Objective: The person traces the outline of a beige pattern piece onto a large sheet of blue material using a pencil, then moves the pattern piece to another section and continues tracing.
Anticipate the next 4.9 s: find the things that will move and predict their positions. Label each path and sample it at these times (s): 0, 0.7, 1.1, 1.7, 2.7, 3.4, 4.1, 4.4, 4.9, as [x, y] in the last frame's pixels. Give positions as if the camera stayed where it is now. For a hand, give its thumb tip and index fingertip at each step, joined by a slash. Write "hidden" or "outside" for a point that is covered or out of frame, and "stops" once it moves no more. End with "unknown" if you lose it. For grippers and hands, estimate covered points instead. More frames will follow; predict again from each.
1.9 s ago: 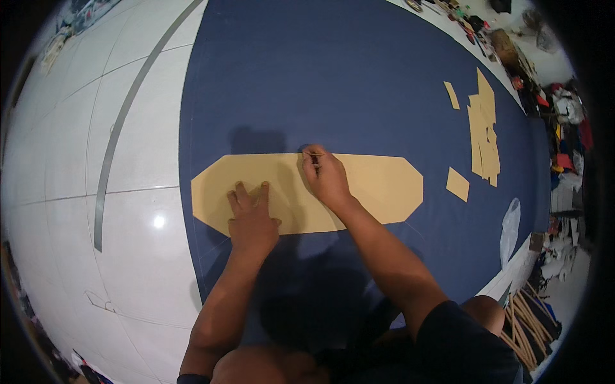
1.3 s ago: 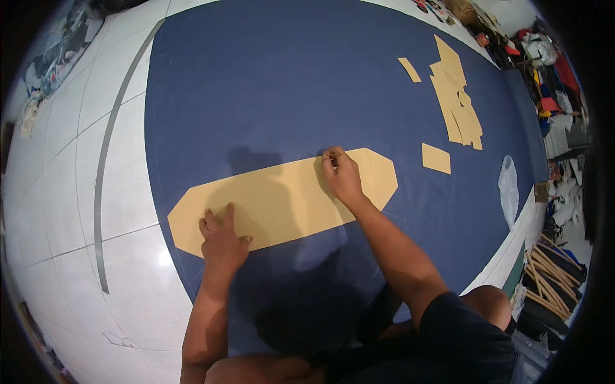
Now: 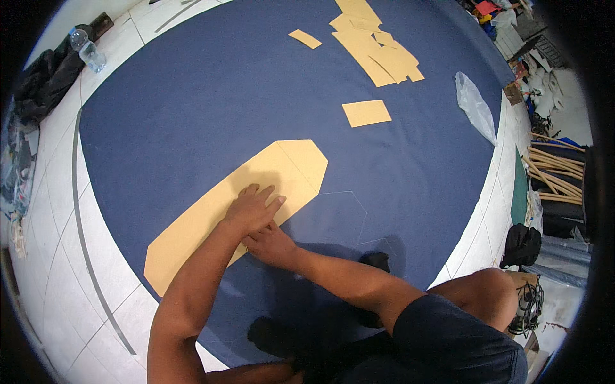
thin pencil: hidden [322, 188] [234, 167] [266, 150] [302, 137] [324, 139] [336, 162] [337, 164] [322, 187]
left hand: [281, 199]/[270, 189] [288, 204]/[278, 193] [270, 218]/[274, 187] [273, 220]/[269, 183] [268, 222]/[276, 181] [276, 208]/[300, 175] [276, 207]/[308, 179] [273, 208]/[307, 177] [270, 210]/[306, 177]
right hand: [250, 248]/[240, 234] [321, 173]/[314, 169] [235, 165]/[235, 161] [263, 149]/[265, 148] [301, 137]/[302, 136] [322, 140]/[323, 140] [335, 162]/[336, 160] [335, 164]/[335, 163] [324, 186]/[328, 186]

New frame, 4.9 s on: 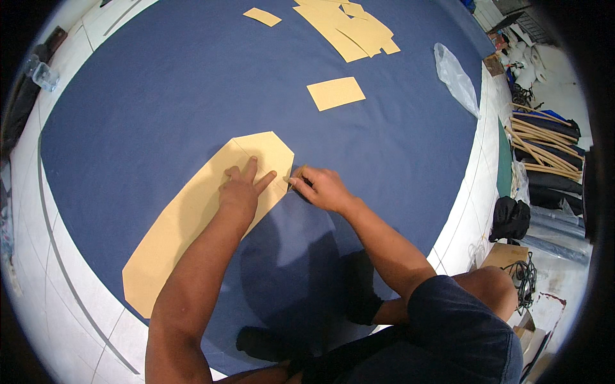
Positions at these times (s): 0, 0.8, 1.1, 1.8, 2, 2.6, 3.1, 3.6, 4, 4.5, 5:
long beige octagonal pattern piece: [200, 209] [200, 209] [200, 209] [200, 209] [200, 209] [200, 209] [169, 203] [160, 194] [158, 194] [155, 192] [153, 176]
thin pencil: [291, 182] [296, 146] [347, 132] [319, 180] [311, 194] [288, 232] [307, 259] [312, 276] [254, 261] [217, 237] [187, 217]
left hand: [237, 213]/[272, 171] [234, 218]/[269, 173] [231, 220]/[246, 180] [220, 244]/[226, 223] [212, 251]/[214, 227] [193, 302]/[175, 277] [175, 263]/[146, 245] [169, 240]/[145, 226] [164, 260]/[142, 238] [136, 271]/[128, 261] [163, 263]/[139, 257]
right hand: [292, 181]/[298, 180] [295, 143]/[300, 145] [350, 140]/[352, 133] [391, 281]/[386, 269] [376, 255]/[365, 242] [289, 237]/[271, 221] [307, 267]/[299, 256] [301, 286]/[313, 279] [255, 275]/[255, 264] [193, 243]/[175, 221] [184, 222]/[167, 201]

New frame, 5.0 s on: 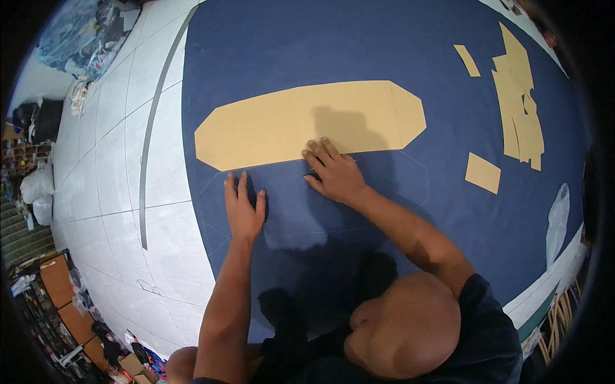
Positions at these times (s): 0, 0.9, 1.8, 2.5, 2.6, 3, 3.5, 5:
long beige octagonal pattern piece: [309, 122] [309, 116] [304, 118] [301, 118] [301, 117] [300, 119] [295, 124] [311, 123]
thin pencil: [314, 176] [331, 170] [331, 170] [330, 170] [330, 170] [330, 170] [319, 173] [363, 176]
left hand: [261, 192]/[243, 173] [268, 168]/[244, 158] [270, 168]/[244, 158] [270, 169]/[243, 158] [270, 168]/[243, 158] [270, 169]/[244, 158] [259, 174]/[235, 163] [261, 162]/[233, 152]
right hand: [308, 177]/[307, 151] [331, 171]/[321, 150] [333, 171]/[320, 149] [332, 172]/[319, 150] [332, 172]/[319, 151] [331, 173]/[319, 151] [321, 178]/[310, 154] [347, 181]/[363, 152]

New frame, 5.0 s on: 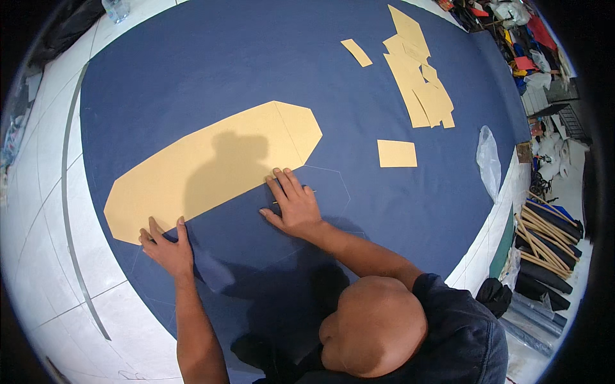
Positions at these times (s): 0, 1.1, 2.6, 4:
thin pencil: [279, 202] [284, 189] [252, 137] [116, 225]
left hand: [178, 221]/[149, 220] [200, 203]/[162, 196] [216, 195]/[166, 180] [200, 181]/[174, 179]
right hand: [265, 211]/[271, 179] [274, 201]/[277, 171] [249, 151]/[249, 146] [116, 235]/[119, 230]

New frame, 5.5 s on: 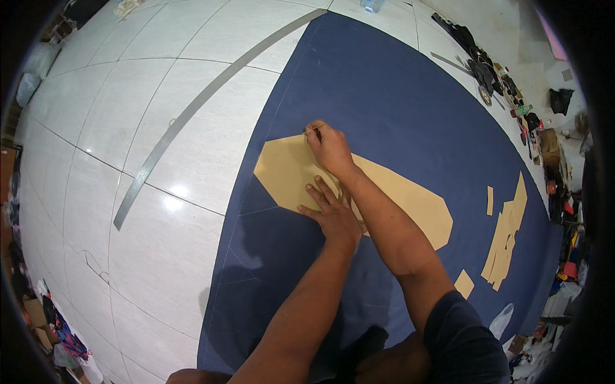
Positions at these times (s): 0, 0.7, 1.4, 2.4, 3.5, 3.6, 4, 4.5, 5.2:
thin pencil: [311, 130] [357, 152] [434, 195] [440, 197] [448, 216] [450, 218] [450, 224] [447, 231] [446, 246]
left hand: [363, 216]/[338, 184] [363, 226]/[335, 181] [349, 227]/[322, 179] [347, 211]/[319, 167] [414, 242]/[430, 209] stops
right hand: [308, 130]/[310, 128] [356, 152]/[355, 151] [433, 194]/[430, 192] [442, 194]/[438, 195] [449, 215]/[447, 215] [450, 218]/[448, 218] [452, 224]/[449, 222] [446, 234]/[448, 231] [444, 247]/[445, 243]

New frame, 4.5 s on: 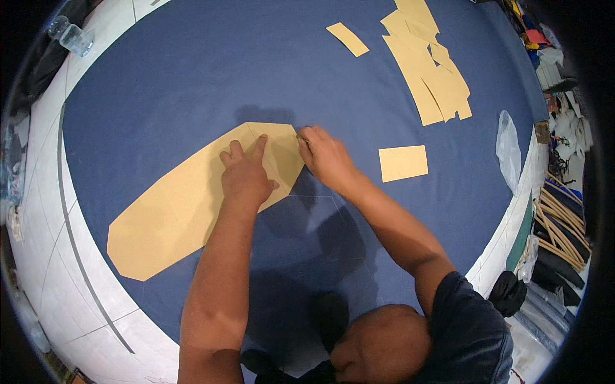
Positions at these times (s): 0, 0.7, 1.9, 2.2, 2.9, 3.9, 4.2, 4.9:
long beige octagonal pattern piece: [202, 195] [202, 195] [202, 195] [202, 195] [206, 195] [453, 250] stops
thin pencil: [301, 137] [317, 154] [309, 155] [317, 147] [252, 198] hidden hidden hidden
left hand: [273, 187]/[263, 136] [272, 186]/[262, 137] [278, 193]/[262, 137] [277, 194]/[261, 136] [187, 214]/[185, 194] outside outside outside
right hand: [302, 143]/[303, 137] [315, 159]/[314, 151] [306, 162]/[309, 157] [313, 152]/[315, 146] [259, 227]/[254, 206] [435, 347]/[432, 346] [471, 325]/[471, 323] [468, 346]/[467, 341]

